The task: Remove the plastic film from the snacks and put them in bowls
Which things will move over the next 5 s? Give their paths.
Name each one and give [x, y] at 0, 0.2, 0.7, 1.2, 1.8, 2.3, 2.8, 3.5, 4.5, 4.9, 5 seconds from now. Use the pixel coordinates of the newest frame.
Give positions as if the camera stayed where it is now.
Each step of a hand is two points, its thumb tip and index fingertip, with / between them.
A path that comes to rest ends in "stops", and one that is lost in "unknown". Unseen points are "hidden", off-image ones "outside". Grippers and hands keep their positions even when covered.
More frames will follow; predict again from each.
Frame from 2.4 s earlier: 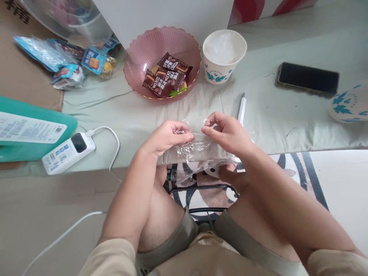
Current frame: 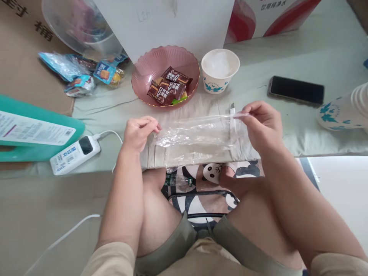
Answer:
clear plastic film: [197, 136] [197, 134] [187, 143] [201, 119] [207, 150] [198, 133] [194, 139] [205, 137] hidden hidden hidden
left hand: [160, 124]/[157, 130] [167, 129]/[160, 116] [167, 137]/[162, 132] [158, 117]/[184, 122] [175, 127]/[179, 135] [186, 133]/[185, 126] [171, 127]/[175, 136] [210, 143]/[208, 135] [185, 124]/[186, 130] [101, 107]/[114, 117] [94, 109]/[107, 120]
right hand: [235, 116]/[236, 116] [235, 118]/[238, 115] [245, 119]/[246, 104] [209, 131]/[212, 137] [222, 125]/[218, 123] [209, 131]/[211, 117] [220, 129]/[215, 130] [210, 134]/[214, 135] [210, 70]/[212, 68] [195, 49]/[198, 49] [170, 52]/[172, 53]

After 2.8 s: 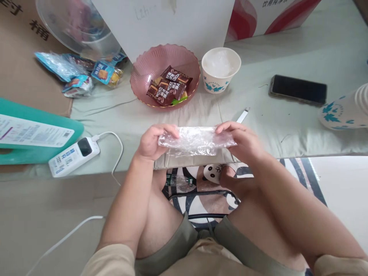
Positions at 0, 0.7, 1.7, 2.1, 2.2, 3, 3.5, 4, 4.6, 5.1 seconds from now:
clear plastic film: [195, 140] [206, 138] hidden hidden hidden hidden hidden hidden hidden hidden
clear plastic film: [108, 74] [108, 74] [108, 74] [108, 74] [108, 74] [98, 89] [201, 114] [190, 122] [203, 136] [209, 135]
blue and yellow snack packets: [107, 74] [107, 74] [107, 74] [107, 74] [107, 74] [92, 88] [197, 115] [193, 122] [204, 136] [208, 135]
white utility knife: [241, 117] [241, 117] [241, 117] [241, 117] [241, 117] [241, 117] [241, 117] [236, 124] [268, 100] [247, 122]
left hand: [172, 129]/[176, 138] [211, 144]/[209, 137] [186, 125]/[187, 131] [100, 108]/[113, 118] [93, 110]/[106, 121] [81, 121]/[93, 132] [189, 120]/[190, 113] [191, 114]/[196, 114] [185, 134]/[204, 117] [215, 144]/[203, 116]
right hand: [221, 131]/[216, 131] [212, 136]/[215, 137] [210, 70]/[212, 68] [196, 49]/[199, 48] [170, 51]/[173, 53] [103, 109]/[100, 103] [199, 135]/[189, 130] [247, 126]/[234, 120] [243, 115]/[246, 111] [243, 122]/[234, 133]

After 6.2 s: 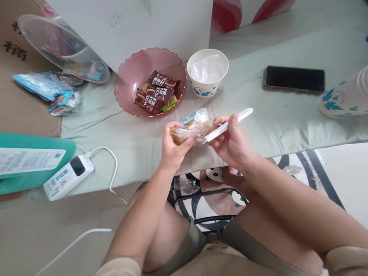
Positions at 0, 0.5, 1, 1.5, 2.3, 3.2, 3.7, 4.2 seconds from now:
clear plastic film: [192, 128] [193, 129] [191, 132] [194, 137] [189, 139] [185, 138] [177, 145] [175, 151]
blue and yellow snack packets: [190, 127] [191, 128] [190, 130] [192, 135] [192, 137] [202, 138] [198, 138] [199, 147]
white utility knife: [227, 126] [227, 128] [244, 115] [229, 117] [223, 113] stops
left hand: [197, 136]/[180, 127] [197, 137]/[184, 130] [185, 140]/[173, 130] [189, 142]/[178, 126] [161, 131]/[152, 130] [160, 134]/[150, 131] [160, 124]/[158, 135] [140, 128]/[163, 132]
right hand: [233, 109]/[212, 129] [219, 120]/[209, 130] [242, 97]/[231, 117] [235, 119]/[222, 112] [224, 129]/[217, 131] [229, 103]/[224, 99] [201, 147]/[195, 141] [205, 146]/[195, 139]

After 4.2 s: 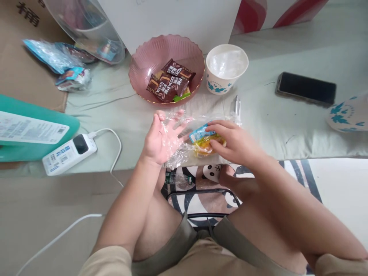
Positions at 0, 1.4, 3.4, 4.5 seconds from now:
clear plastic film: [187, 138] [175, 135] [145, 142] [207, 133]
blue and yellow snack packets: [206, 140] [202, 160] [211, 46] [163, 75]
left hand: [156, 110]/[175, 120] [129, 106]/[136, 114] [144, 151]/[141, 101] [184, 127]/[183, 130]
right hand: [213, 140]/[203, 133] [207, 161]/[199, 151] [185, 77]/[190, 24] [246, 108]/[251, 103]

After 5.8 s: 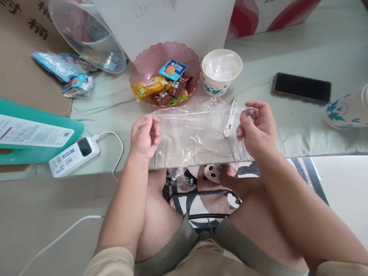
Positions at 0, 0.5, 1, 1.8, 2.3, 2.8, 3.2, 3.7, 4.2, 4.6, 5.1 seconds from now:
clear plastic film: [195, 134] [195, 136] [196, 137] [202, 134] [203, 137] [198, 134] [210, 142] [201, 167] [214, 119] [200, 121] [207, 145]
left hand: [152, 111]/[155, 124] [172, 136]/[172, 133] [160, 134]/[154, 125] [161, 119]/[157, 122] [164, 120]/[163, 126] [165, 134]/[161, 111] [170, 141]/[173, 117] [183, 154]/[193, 128] [206, 138]/[204, 132] [192, 133]/[191, 127] [184, 138]/[189, 138]
right hand: [238, 116]/[242, 105] [227, 125]/[227, 130] [233, 124]/[228, 114] [245, 124]/[253, 129] [259, 108]/[248, 123] [234, 138]/[233, 116] [263, 116]/[256, 111] [206, 162]/[205, 158] [220, 130]/[221, 127] [216, 134]/[212, 124] [229, 122]/[226, 122]

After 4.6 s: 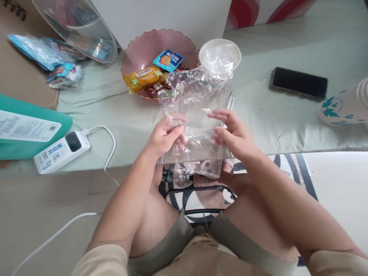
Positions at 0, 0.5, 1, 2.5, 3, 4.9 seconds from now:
clear plastic film: [197, 115] [203, 140] [196, 134] [199, 128] [196, 137] hidden
left hand: [187, 128]/[186, 122] [179, 132]/[185, 132] [180, 130]/[178, 111] [200, 134]/[198, 123] [196, 143]/[195, 124] [118, 109]/[112, 121]
right hand: [212, 129]/[209, 118] [226, 117]/[223, 117] [204, 135]/[207, 135] [205, 132]/[208, 129] [202, 131]/[205, 128] [75, 96]/[61, 89]

